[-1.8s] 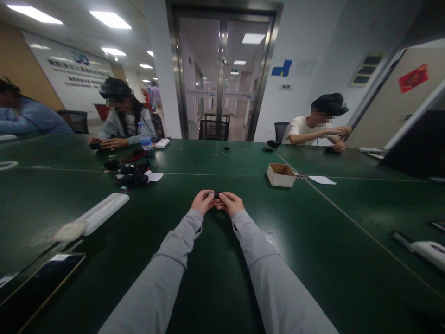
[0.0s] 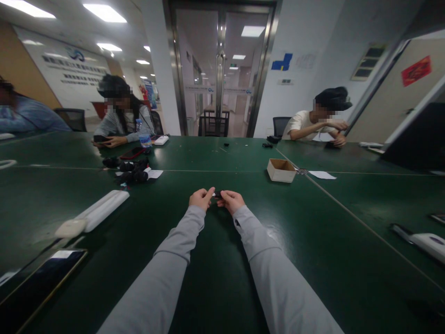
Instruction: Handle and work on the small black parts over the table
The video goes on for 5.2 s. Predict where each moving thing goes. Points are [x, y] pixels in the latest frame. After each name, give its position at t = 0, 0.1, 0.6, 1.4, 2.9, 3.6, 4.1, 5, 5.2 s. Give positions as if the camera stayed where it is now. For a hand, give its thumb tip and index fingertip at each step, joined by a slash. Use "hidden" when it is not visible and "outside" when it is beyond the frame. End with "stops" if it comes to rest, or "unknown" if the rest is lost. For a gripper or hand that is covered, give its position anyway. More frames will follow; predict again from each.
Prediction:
left hand: [214, 188]/[210, 199] [214, 188]/[211, 199] [216, 189]/[212, 195] [214, 191]/[214, 187] [213, 191]/[213, 186] [213, 192]/[214, 186] stops

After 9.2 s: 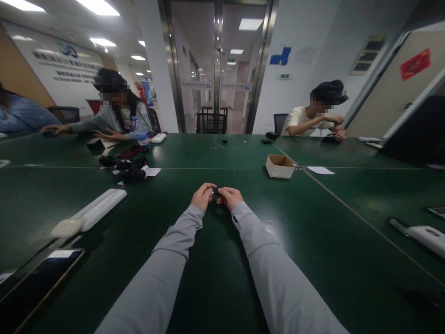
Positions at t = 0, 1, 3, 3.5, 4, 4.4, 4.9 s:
small black part with silver metal end: hidden hidden hidden [288, 225] [220, 189] [218, 191] [217, 187]

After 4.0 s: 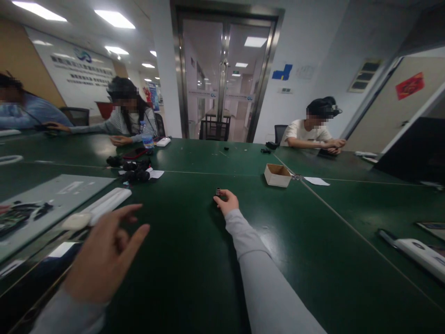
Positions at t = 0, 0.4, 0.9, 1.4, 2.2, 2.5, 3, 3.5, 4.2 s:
left hand: [162, 219]/[156, 200] [215, 196]/[218, 188] [216, 191]/[215, 188] [214, 189]/[213, 190] [215, 189]/[212, 194] [214, 187]/[212, 196] [215, 189]/[212, 195] [215, 190]/[213, 186] [212, 191]/[213, 187]

